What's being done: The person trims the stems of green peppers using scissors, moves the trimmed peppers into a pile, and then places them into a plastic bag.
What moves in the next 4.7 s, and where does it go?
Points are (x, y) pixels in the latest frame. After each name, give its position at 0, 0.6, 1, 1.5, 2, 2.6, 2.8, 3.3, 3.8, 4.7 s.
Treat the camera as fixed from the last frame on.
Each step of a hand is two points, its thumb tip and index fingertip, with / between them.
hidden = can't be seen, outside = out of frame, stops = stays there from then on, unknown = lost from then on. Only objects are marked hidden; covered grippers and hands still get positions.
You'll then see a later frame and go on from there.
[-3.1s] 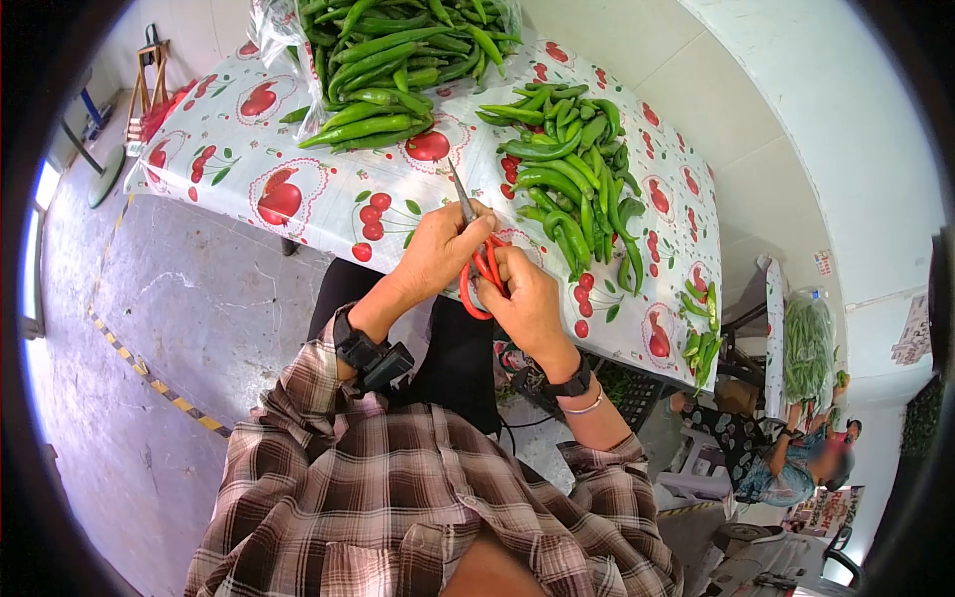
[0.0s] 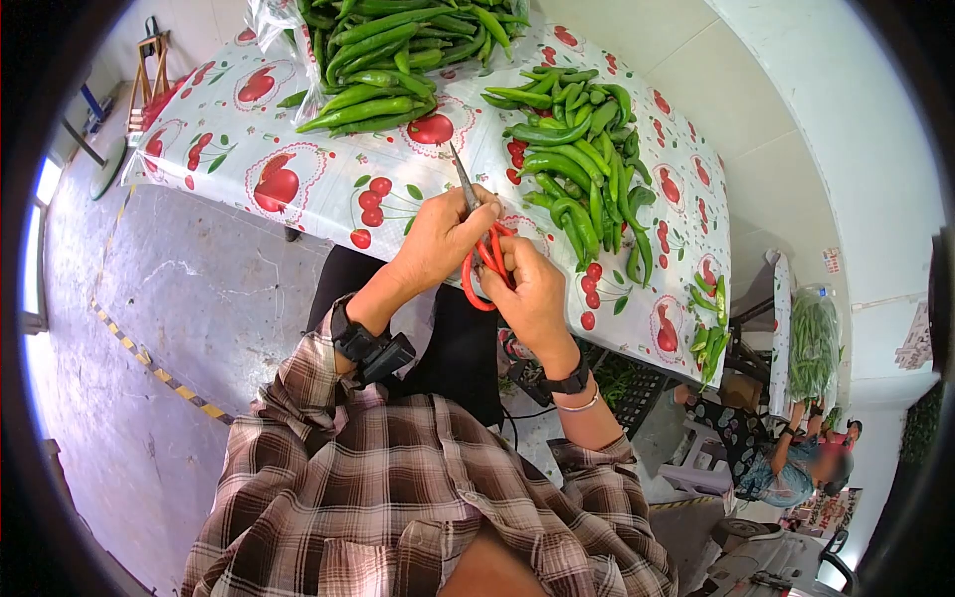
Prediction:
red-handled scissors: (482, 236) (483, 235) (482, 235) (482, 235) (482, 235) (482, 235) (483, 236) (532, 238) (663, 257) (670, 273)
left hand: (492, 205)/(489, 216) (494, 204)/(489, 216) (492, 206)/(489, 217) (491, 206)/(490, 218) (491, 205)/(491, 217) (495, 206)/(489, 216) (497, 205)/(490, 216) (499, 206)/(492, 219) (503, 220)/(498, 222) (557, 175)/(577, 127)

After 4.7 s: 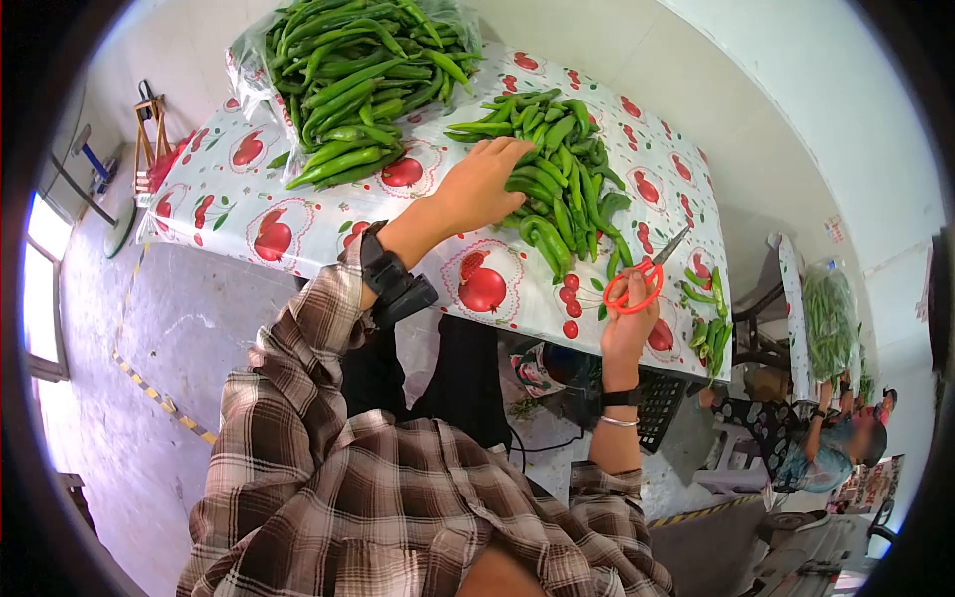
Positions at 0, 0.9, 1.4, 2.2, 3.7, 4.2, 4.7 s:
left hand: (516, 194)/(528, 146) (512, 199)/(558, 158) (515, 198)/(562, 166) (515, 204)/(554, 173) stops

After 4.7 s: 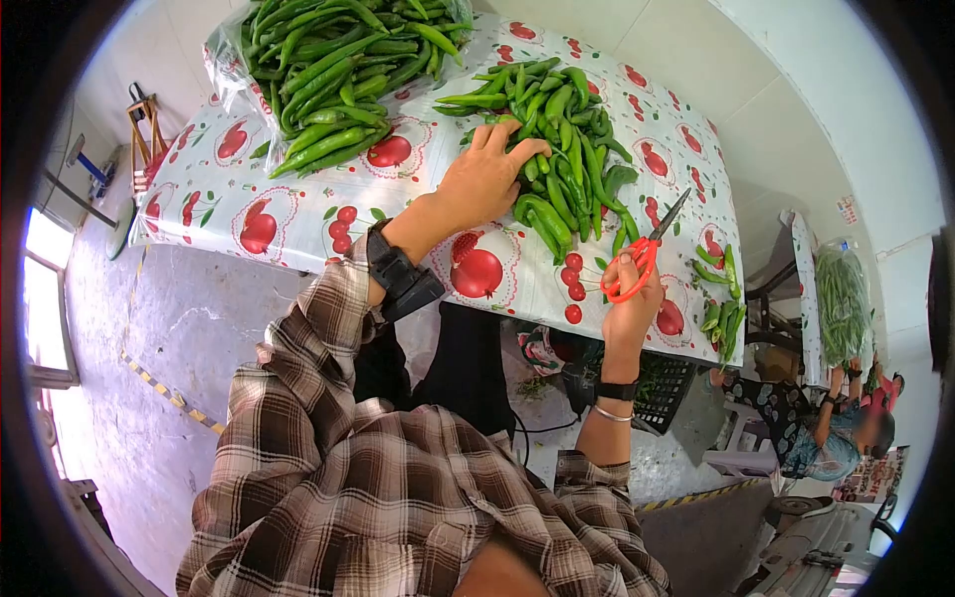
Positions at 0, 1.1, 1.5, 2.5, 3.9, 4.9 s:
small bunch of green peppers: (515, 157) (509, 153) (475, 165) (445, 161) (413, 152) (411, 147)
left hand: (511, 181)/(547, 151) (505, 184)/(530, 154) (475, 194)/(491, 161) (445, 191)/(449, 139) (404, 178)/(408, 134) (433, 191)/(437, 155)

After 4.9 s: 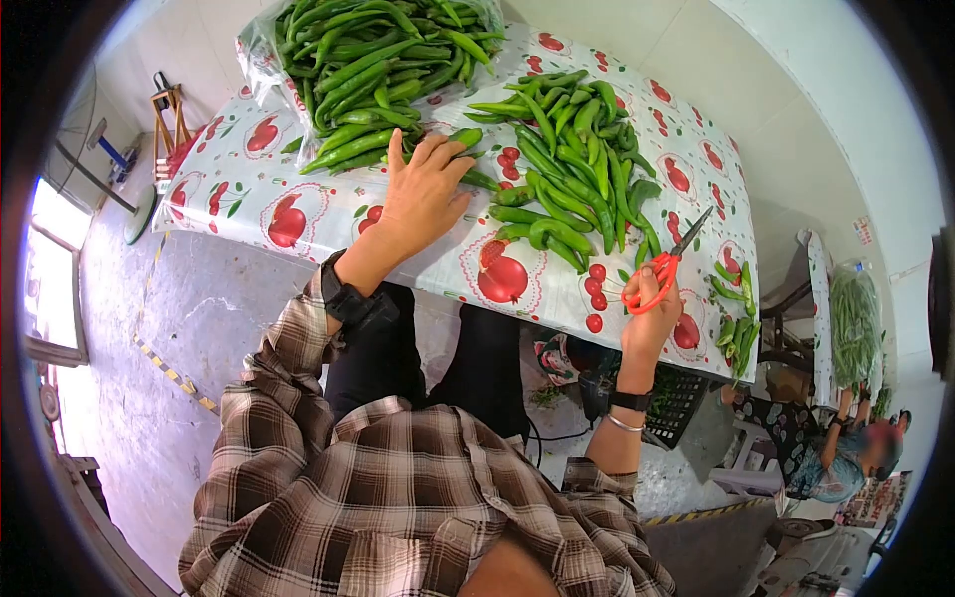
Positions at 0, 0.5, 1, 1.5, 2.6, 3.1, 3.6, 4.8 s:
left hand: (464, 196)/(470, 161) (471, 203)/(481, 168) (479, 205)/(494, 173) unknown

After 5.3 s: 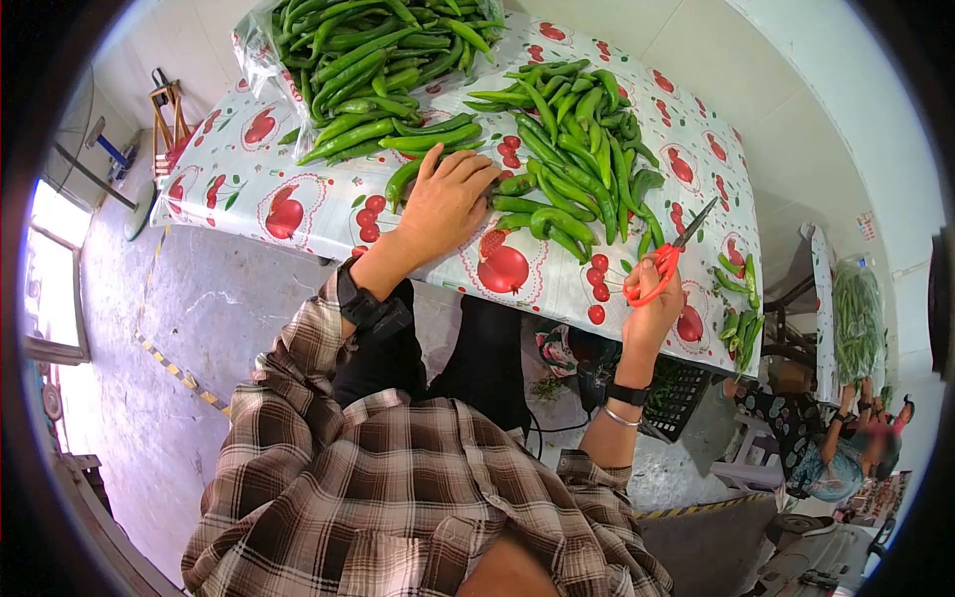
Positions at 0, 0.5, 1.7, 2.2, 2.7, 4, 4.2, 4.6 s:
handful of green peppers: (548, 212) (548, 212) (548, 212) (563, 219) (559, 228) (439, 112) (439, 100) (452, 127)

